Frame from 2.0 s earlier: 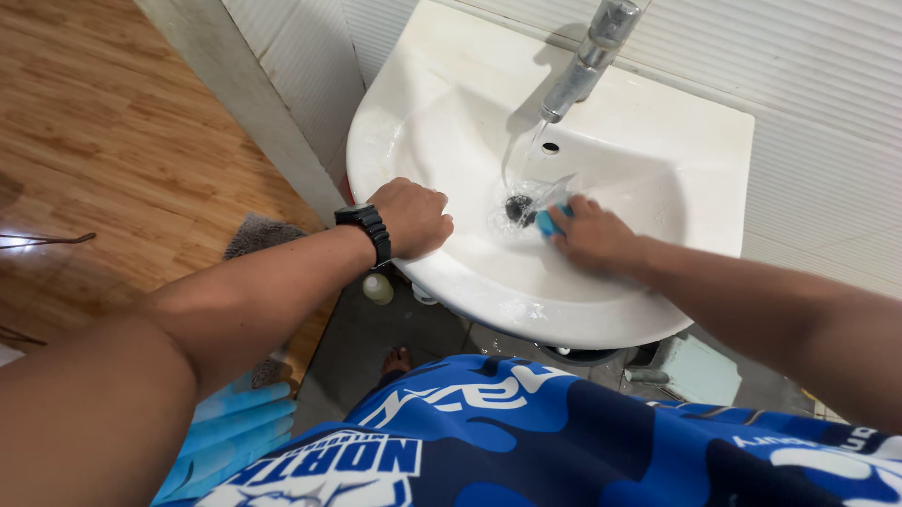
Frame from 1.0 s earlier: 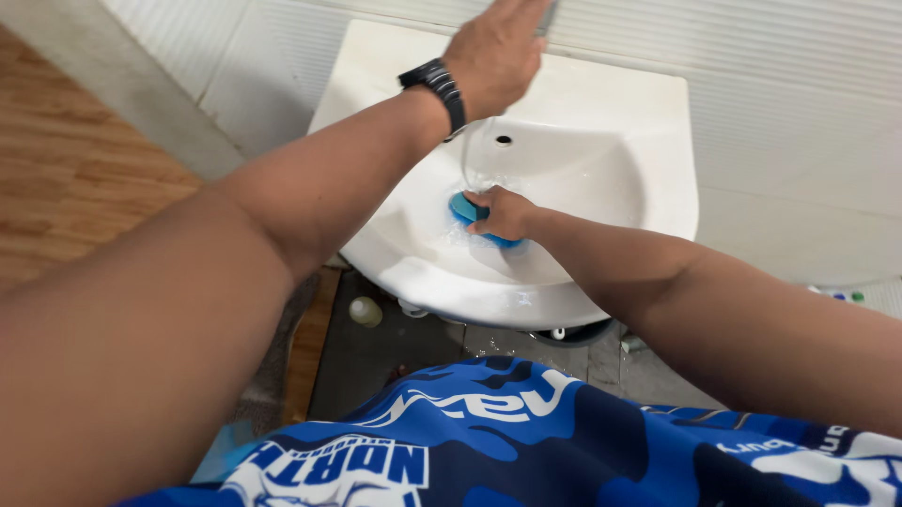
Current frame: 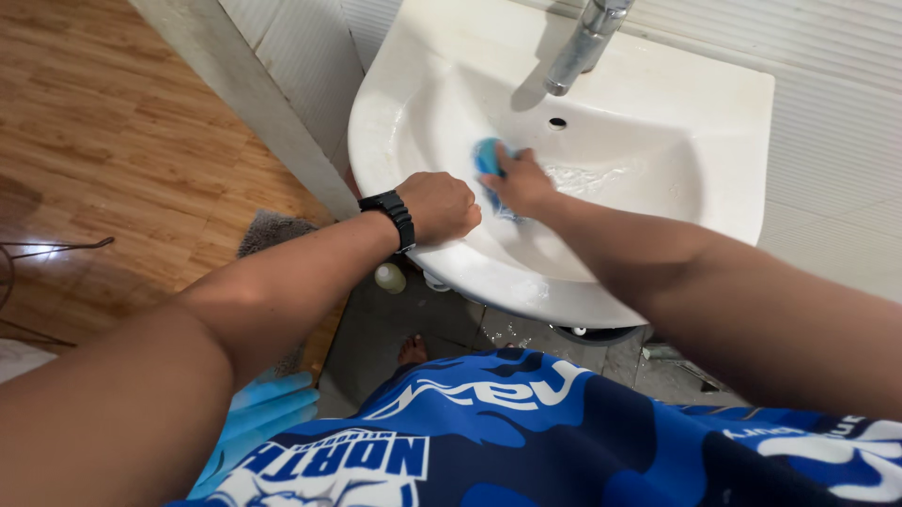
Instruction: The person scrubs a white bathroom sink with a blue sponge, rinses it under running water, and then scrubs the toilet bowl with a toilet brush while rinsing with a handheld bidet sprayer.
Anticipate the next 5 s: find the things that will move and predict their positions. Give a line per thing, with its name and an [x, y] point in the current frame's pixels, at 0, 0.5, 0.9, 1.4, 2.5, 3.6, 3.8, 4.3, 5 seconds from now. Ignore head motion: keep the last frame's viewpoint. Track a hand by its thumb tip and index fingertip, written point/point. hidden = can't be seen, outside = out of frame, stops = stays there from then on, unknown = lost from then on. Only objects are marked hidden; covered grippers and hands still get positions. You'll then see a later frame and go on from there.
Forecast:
blue scrub brush: [492, 165] [535, 187] [517, 192] [477, 200] [530, 177] [595, 245] [588, 216] [565, 199] [468, 231]
left hand: [470, 210]/[452, 219] [472, 222]/[458, 227] [474, 224]/[464, 220] [504, 206]/[512, 199] [511, 202]/[537, 175] [579, 266]/[603, 239] [556, 266]/[542, 236] [505, 235]/[484, 250] [439, 162]/[451, 184]
right hand: [482, 178]/[497, 141] [534, 212]/[536, 181] [517, 216]/[517, 186] [504, 201]/[495, 198] [543, 246]/[551, 230] [600, 258]/[590, 217] [599, 245]/[580, 215] [563, 224]/[552, 194] [478, 271]/[478, 232]

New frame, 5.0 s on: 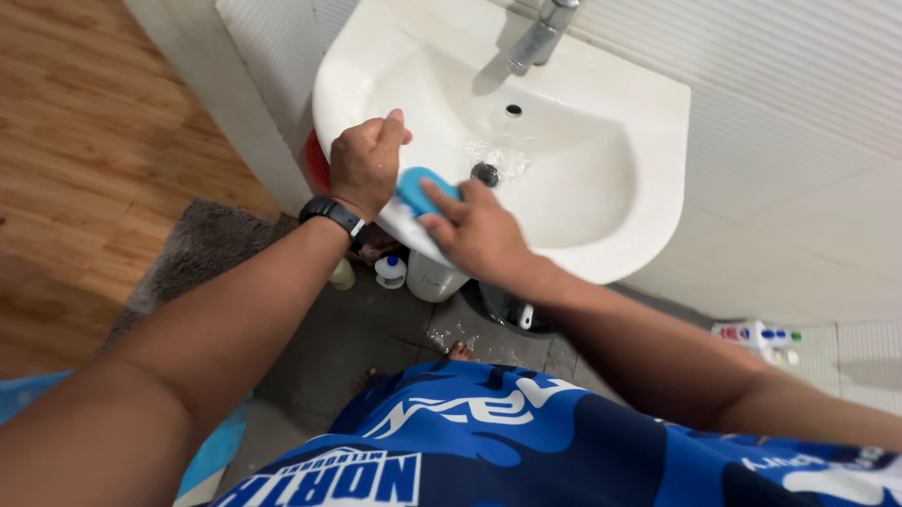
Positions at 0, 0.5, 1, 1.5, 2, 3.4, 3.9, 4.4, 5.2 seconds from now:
blue scrub brush: [426, 193] [414, 179] [477, 158] [489, 177] [466, 171] [557, 81] [509, 43] [507, 27] [513, 87]
left hand: [398, 118]/[408, 145] [392, 118]/[400, 140] [396, 143]/[382, 174] [399, 141]/[382, 174] [403, 148]/[390, 172] [464, 80]/[462, 101] [470, 43]/[490, 46] [467, 60]/[482, 55] [486, 51]/[489, 66]
right hand: [437, 234]/[435, 196] [424, 205]/[431, 181] [474, 181]/[476, 152] [483, 193]/[477, 168] [472, 193]/[470, 165] [547, 97]/[559, 66] [523, 75]/[520, 28] [511, 50]/[511, 15] [533, 62]/[523, 57]

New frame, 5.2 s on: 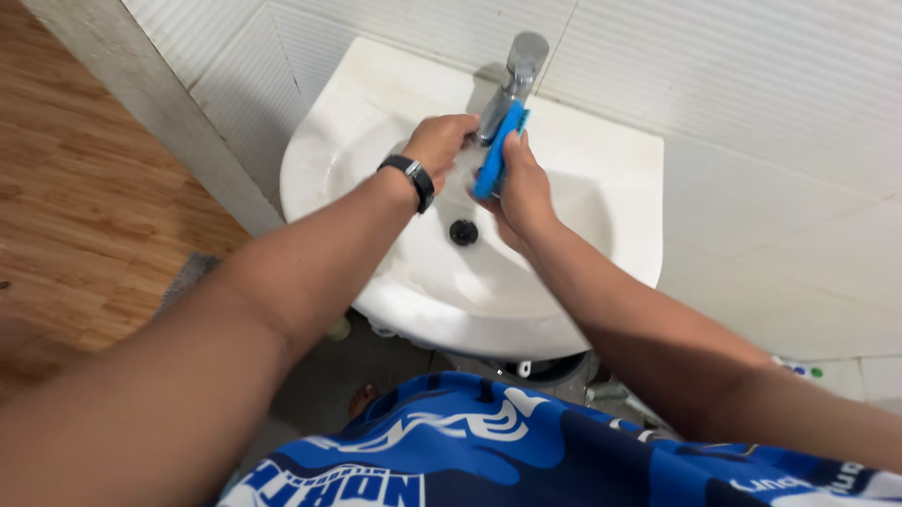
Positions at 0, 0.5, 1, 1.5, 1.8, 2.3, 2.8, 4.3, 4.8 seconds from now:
blue scrub brush: [499, 149] [471, 142] [494, 160] [449, 179] [472, 143] [479, 162] [618, 143] [392, 182] [440, 233]
left hand: [471, 120]/[476, 131] [481, 117]/[479, 127] [488, 122]/[485, 132] [443, 125]/[450, 139] [477, 96]/[475, 121] [480, 114]/[488, 137] [491, 121]/[491, 105] [371, 231]/[361, 244] [359, 237]/[359, 247]
right hand: [514, 127]/[507, 121] [490, 146]/[476, 141] [514, 140]/[493, 140] [478, 178]/[462, 200] [511, 182]/[498, 199] [533, 155]/[505, 171] [600, 164]/[628, 129] [390, 211]/[403, 176] [440, 205]/[454, 212]

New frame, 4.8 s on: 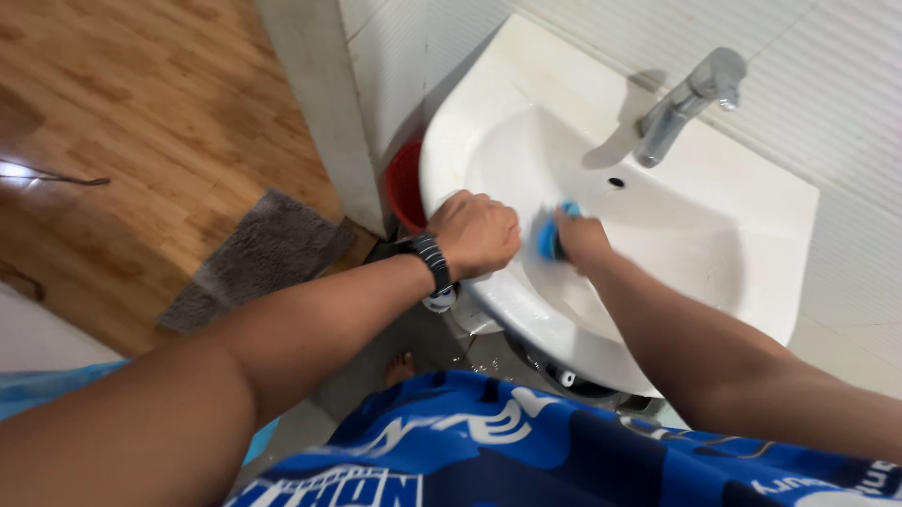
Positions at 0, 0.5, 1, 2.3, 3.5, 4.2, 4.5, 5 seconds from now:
blue scrub brush: [555, 232] [583, 209] [611, 248] [699, 235] [743, 270] [764, 249] [756, 225] [844, 219]
chrome faucet lever: [723, 76] [723, 76] [723, 76] [723, 76] [809, 85] stops
left hand: [516, 229]/[506, 238] [509, 240]/[500, 247] [525, 247]/[514, 254] [632, 165]/[631, 172] [801, 123]/[811, 94] [580, 237]/[581, 238] [631, 237]/[636, 237] [645, 251]/[638, 256]
right hand: [566, 204]/[574, 214] [604, 191]/[590, 194] [593, 270]/[599, 237] [655, 184]/[629, 199] [651, 239]/[659, 219] [669, 241]/[691, 229] [731, 210]/[756, 200] [814, 195]/[849, 203]

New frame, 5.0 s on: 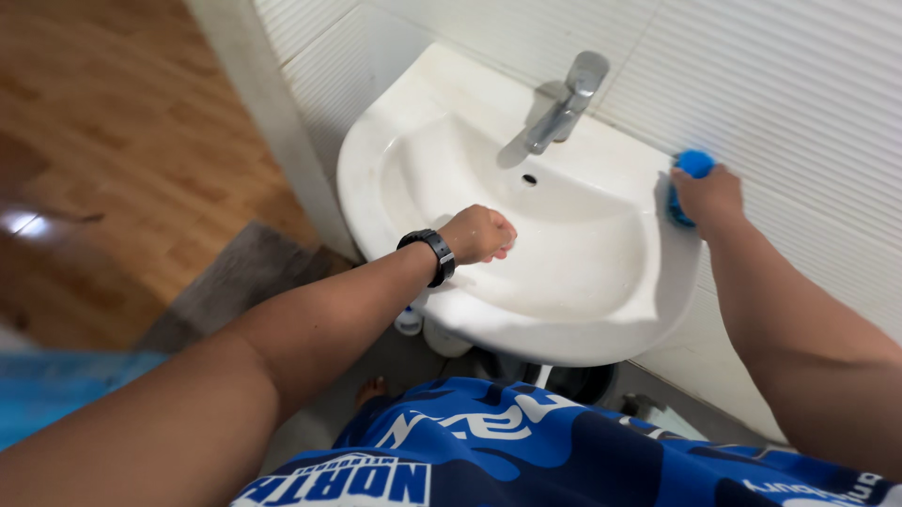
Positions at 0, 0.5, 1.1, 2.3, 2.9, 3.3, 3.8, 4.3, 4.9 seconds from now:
blue scrub brush: [688, 184] [632, 109] stops
pink basket of toothbrushes and toothpaste: hidden hidden hidden hidden hidden hidden hidden [180, 158] outside
patterned bottle holding toothbrushes: hidden hidden hidden outside hidden hidden outside [364, 205] outside
left hand: [512, 235]/[513, 242] [451, 300]/[439, 276] outside outside unknown
right hand: [673, 169]/[710, 173] [472, 247]/[473, 212] outside outside unknown

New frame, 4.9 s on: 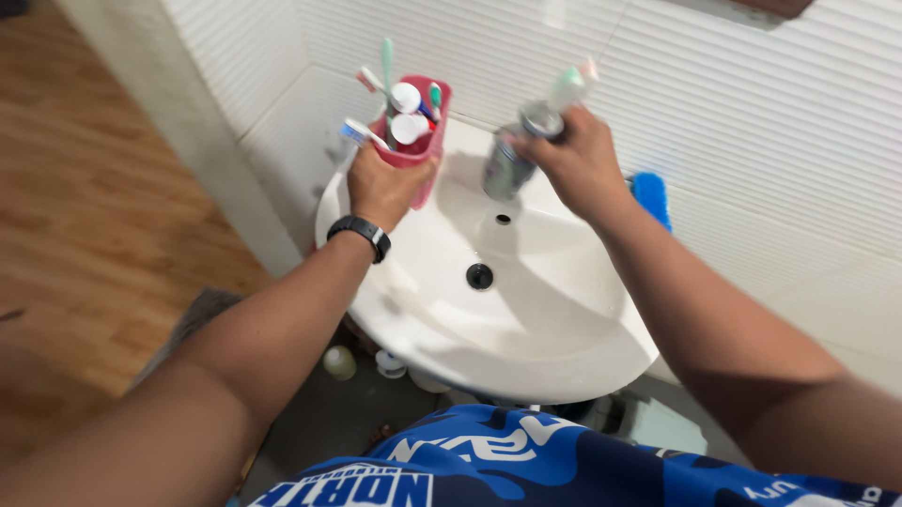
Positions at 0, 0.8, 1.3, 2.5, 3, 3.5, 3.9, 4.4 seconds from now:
pink basket of toothbrushes and toothpaste: [413, 130] [437, 101] [444, 96] [454, 88] [398, 86] [433, 97] [443, 84] [445, 83]
patterned bottle holding toothbrushes: [517, 152] [491, 105] [506, 100] [498, 79] stops
left hand: [438, 159]/[398, 118] [466, 132]/[431, 99] [459, 120]/[433, 82] [438, 96]/[429, 55] [436, 134]/[372, 99] [424, 116]/[411, 99] [437, 86]/[411, 62] [446, 84]/[407, 57]
right hand: [523, 144]/[533, 130] [508, 115]/[521, 103] [523, 114]/[538, 97] [560, 94]/[580, 79] [461, 118]/[459, 110] [453, 136]/[452, 133] [462, 127]/[460, 115] [462, 131]/[464, 112]

